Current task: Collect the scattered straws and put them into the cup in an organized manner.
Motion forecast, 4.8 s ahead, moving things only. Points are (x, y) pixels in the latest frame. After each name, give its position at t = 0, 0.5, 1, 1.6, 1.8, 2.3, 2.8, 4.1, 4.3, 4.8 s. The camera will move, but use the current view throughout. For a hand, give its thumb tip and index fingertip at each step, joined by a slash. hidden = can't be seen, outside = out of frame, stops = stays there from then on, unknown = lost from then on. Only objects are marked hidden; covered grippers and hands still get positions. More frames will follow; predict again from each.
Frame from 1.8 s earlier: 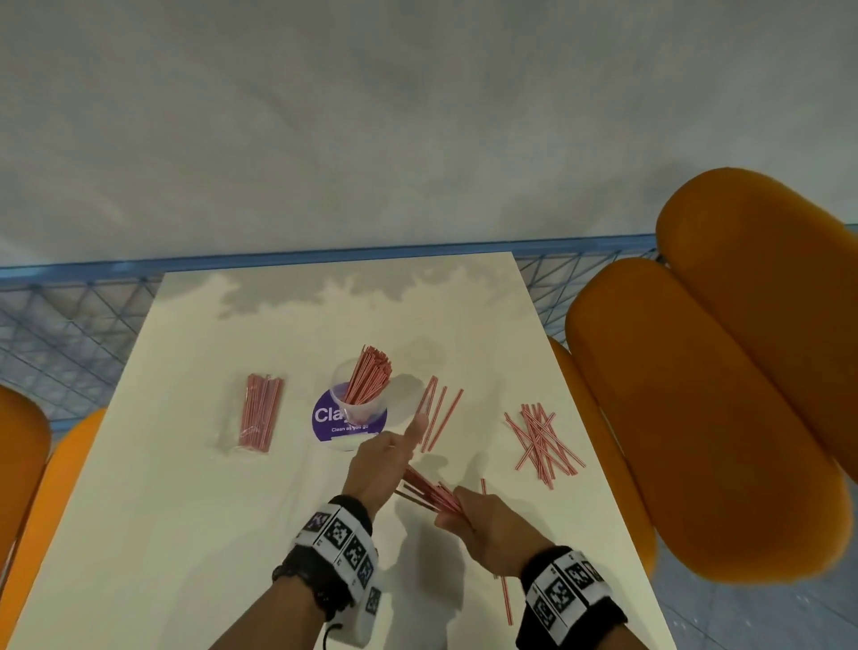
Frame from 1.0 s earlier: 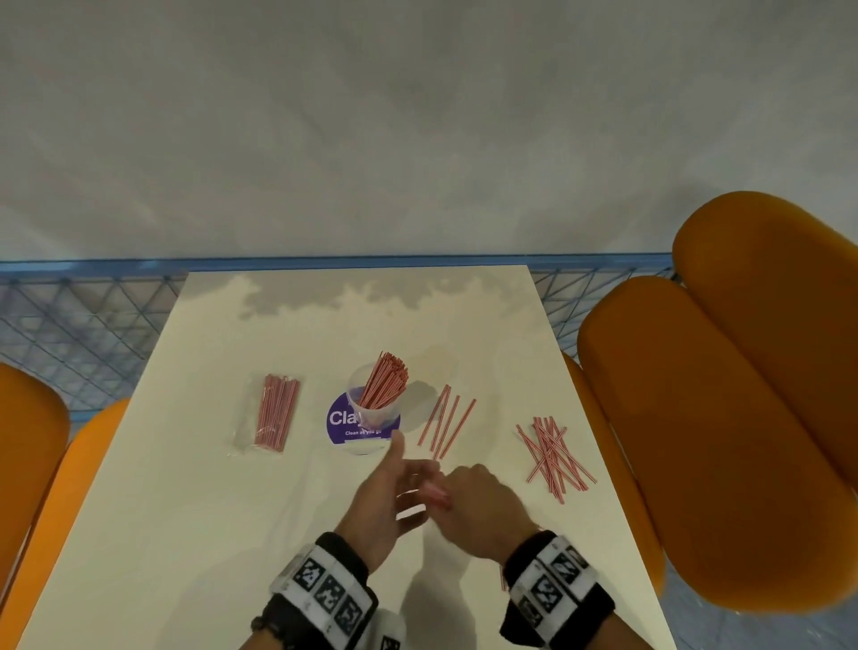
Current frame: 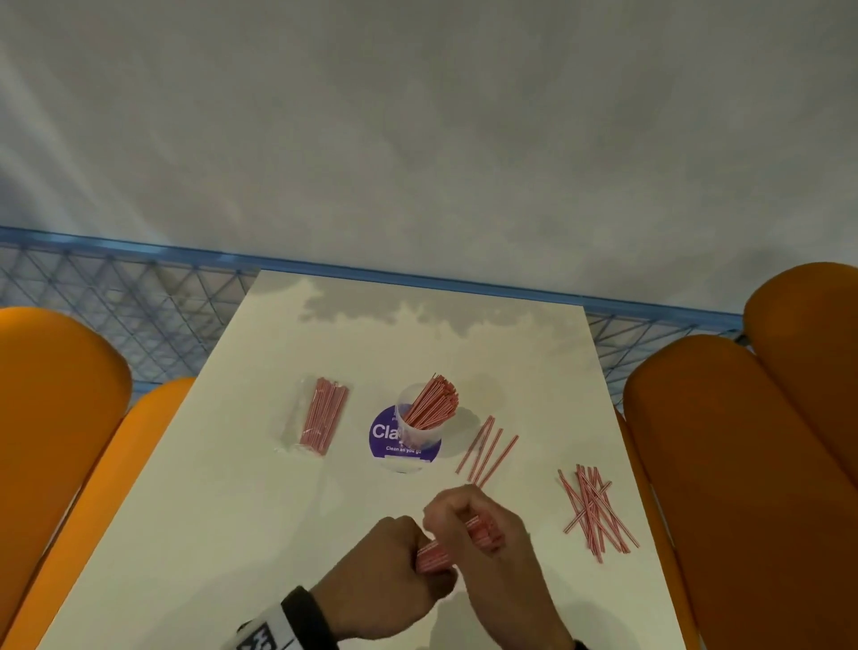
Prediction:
bunch of red straws: (456, 545) (450, 504) hidden hidden hidden hidden hidden hidden hidden hidden
small bunch of red straws: (485, 452) (485, 452) (485, 452) (485, 452) (485, 452) (497, 441) (485, 520) hidden hidden hidden
bunch of red straws: (595, 511) (595, 511) (595, 511) (595, 511) (573, 495) (566, 487) (546, 570) (525, 559) (562, 563) (476, 545)
left hand: (460, 570)/(450, 579) (455, 525)/(443, 515) (443, 438)/(425, 387) (444, 436)/(412, 367) (440, 449)/(430, 442) (507, 455)/(482, 432) (481, 529)/(476, 533) (526, 596)/(534, 596) (507, 543)/(509, 552) (489, 477)/(512, 531)
right hand: (434, 493)/(429, 524) (420, 457)/(439, 477) (426, 396)/(436, 394) (452, 378)/(451, 369) (570, 464)/(573, 468) (566, 490)/(582, 486) (559, 573)/(560, 572) (528, 582)/(523, 577) (555, 558)/(538, 554) (473, 537)/(472, 535)

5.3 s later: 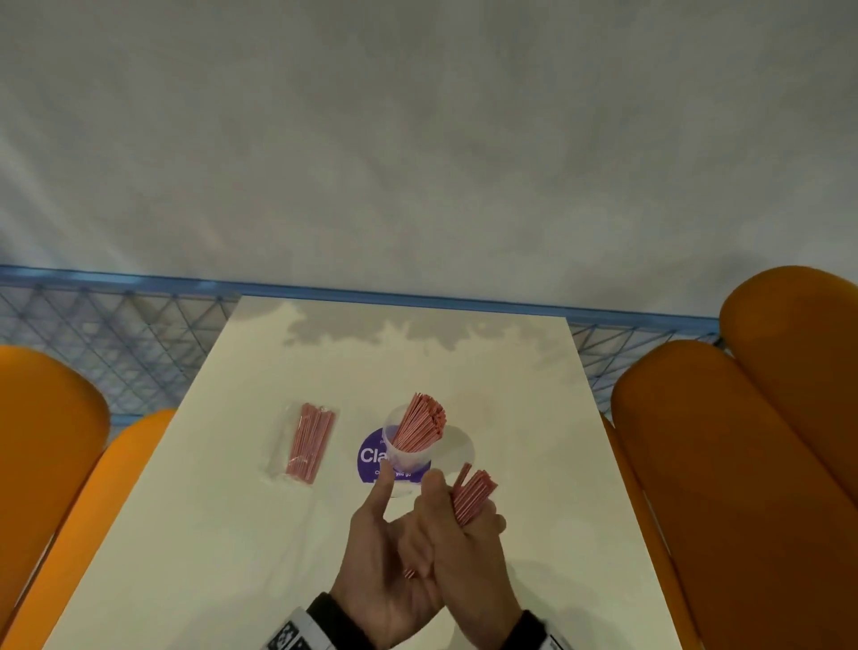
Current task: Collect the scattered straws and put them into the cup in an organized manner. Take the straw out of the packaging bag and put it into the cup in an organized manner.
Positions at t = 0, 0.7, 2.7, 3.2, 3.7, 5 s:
bunch of red straws: (463, 507) (399, 505) hidden hidden hidden hidden
clear plastic bag: (304, 442) (304, 442) (312, 451) hidden hidden (422, 500)
bundle of red straws: (310, 442) (310, 442) (315, 451) hidden hidden (313, 536)
left hand: (396, 461)/(474, 490) (412, 514)/(398, 536) (304, 453)/(294, 465) unknown
right hand: (418, 481)/(425, 506) (412, 456)/(426, 483) unknown

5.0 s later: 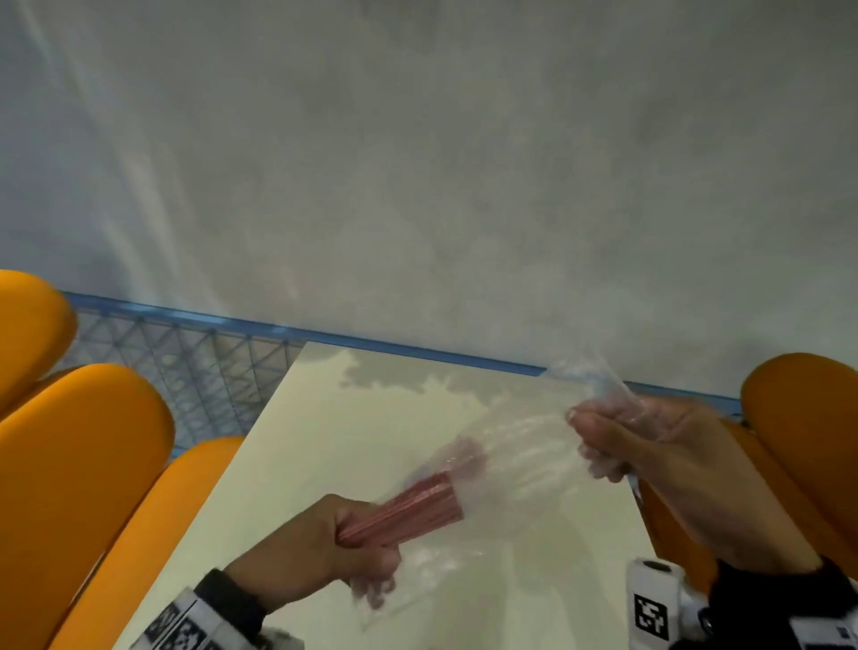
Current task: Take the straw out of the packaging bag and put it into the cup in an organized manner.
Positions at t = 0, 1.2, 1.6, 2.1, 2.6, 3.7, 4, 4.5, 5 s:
clear plastic bag: (496, 482) (505, 478) (501, 487) (456, 486) (455, 471) (468, 463) (465, 458) (454, 468) (443, 464)
bundle of red straws: (402, 515) (528, 511) (540, 515) (506, 505) (490, 525) (463, 546) (456, 548) (449, 564) (437, 581)
left hand: (405, 559)/(402, 556) (494, 417)/(475, 430) (422, 415)/(419, 434) (352, 411)/(364, 430) (393, 392)/(399, 407) (452, 383)/(481, 416) (454, 378)/(477, 409) (436, 393)/(478, 420) (430, 385)/(458, 405)
right hand: (584, 417)/(573, 423) (562, 538)/(543, 523) (600, 530)/(571, 516) (567, 528)/(539, 512) (541, 519)/(520, 510) (475, 549)/(466, 503) (468, 544)/(451, 513) (457, 536)/(447, 493) (442, 560)/(456, 563)

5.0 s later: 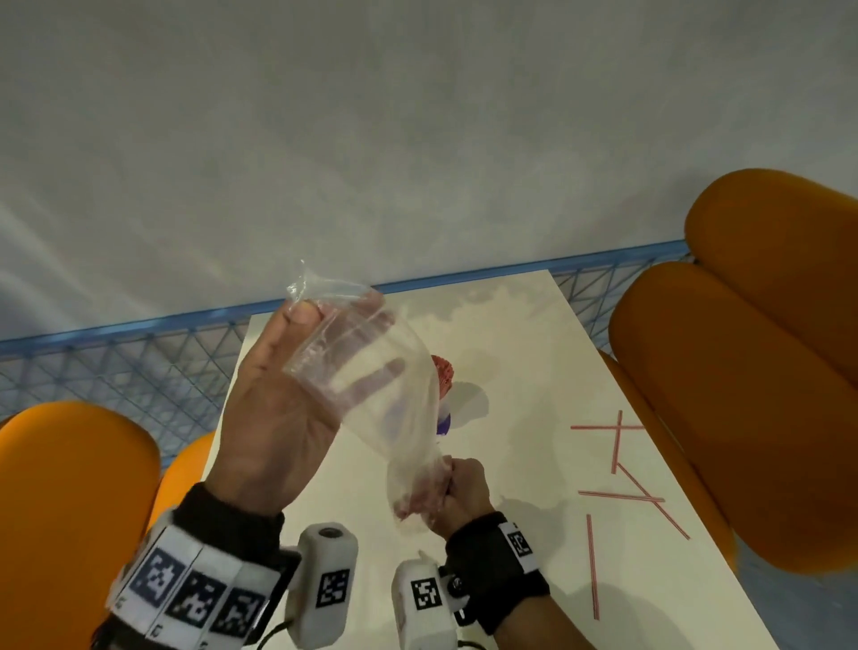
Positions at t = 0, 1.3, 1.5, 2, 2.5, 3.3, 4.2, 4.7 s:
clear plastic bag: (375, 389) (351, 540) stops
bundle of red straws: (424, 493) (448, 506) (429, 509) (406, 511) (427, 475) (404, 470) (419, 382) hidden
left hand: (319, 312)/(347, 324) (392, 506)/(401, 521) (479, 535)/(466, 557) (426, 515)/(386, 560) (449, 533)/(453, 515) (423, 500)/(437, 500) (410, 495)/(400, 495) (429, 533)/(430, 532)
right hand: (424, 474)/(437, 472) (465, 380)/(476, 438) (436, 389)/(437, 450) (494, 373)/(462, 418) (403, 443)/(413, 493) (386, 420)/(392, 473) (414, 357)/(429, 361) (483, 415)/(490, 420)

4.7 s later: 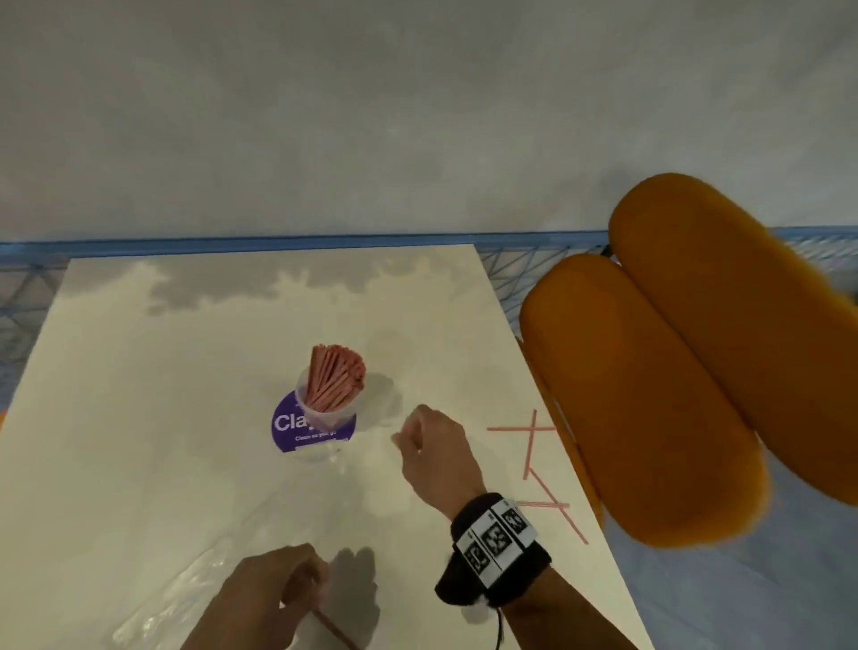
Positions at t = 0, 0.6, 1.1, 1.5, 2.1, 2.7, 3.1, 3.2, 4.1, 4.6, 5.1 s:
several red straws: (535, 472) (522, 475) (504, 518) (477, 548) (465, 550) (481, 540) (514, 548) (517, 548) (461, 496) (382, 562) (343, 540)
single red straw: (335, 630) (340, 645) (453, 600) hidden hidden hidden hidden hidden hidden hidden hidden
left hand: (323, 587)/(324, 593) outside (459, 572)/(460, 602) (483, 586)/(495, 591) (475, 590)/(483, 589) (466, 566)/(480, 558) (456, 602)/(470, 588) (448, 600)/(454, 595) (445, 541)/(443, 545) (336, 494)/(413, 509) (345, 556)/(301, 628)
right hand: (398, 431)/(406, 437) (530, 434)/(528, 425) (530, 528)/(526, 524) (491, 573)/(500, 573) (475, 583)/(476, 578) (486, 555)/(483, 564) (532, 590)/(523, 588) (535, 589)/(529, 591) (453, 477)/(447, 524) (370, 494)/(402, 565) (328, 480)/(349, 524)

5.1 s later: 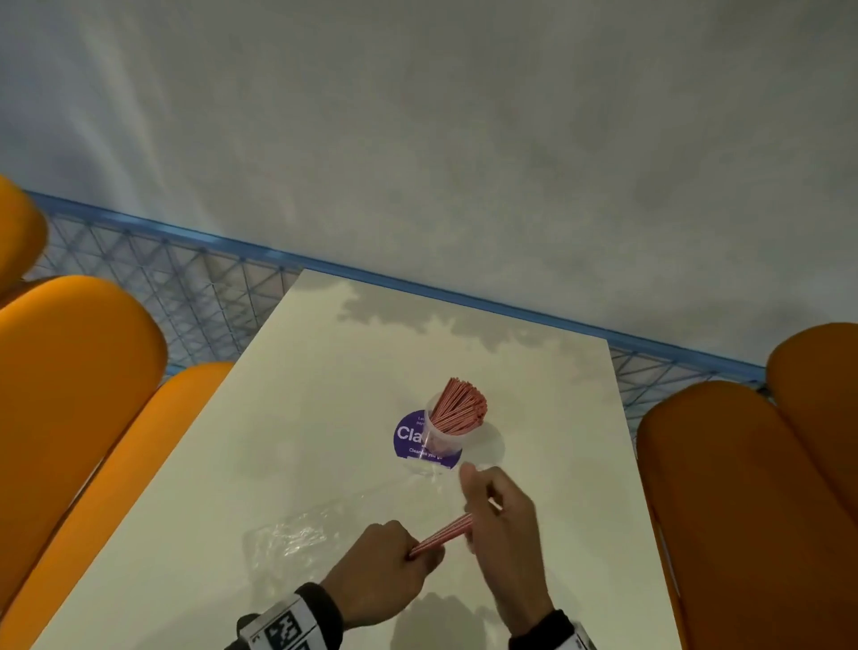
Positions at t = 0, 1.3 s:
left hand: (445, 544)/(402, 578) (316, 572)/(304, 583)
right hand: (458, 470)/(461, 514) (386, 543)/(385, 530)

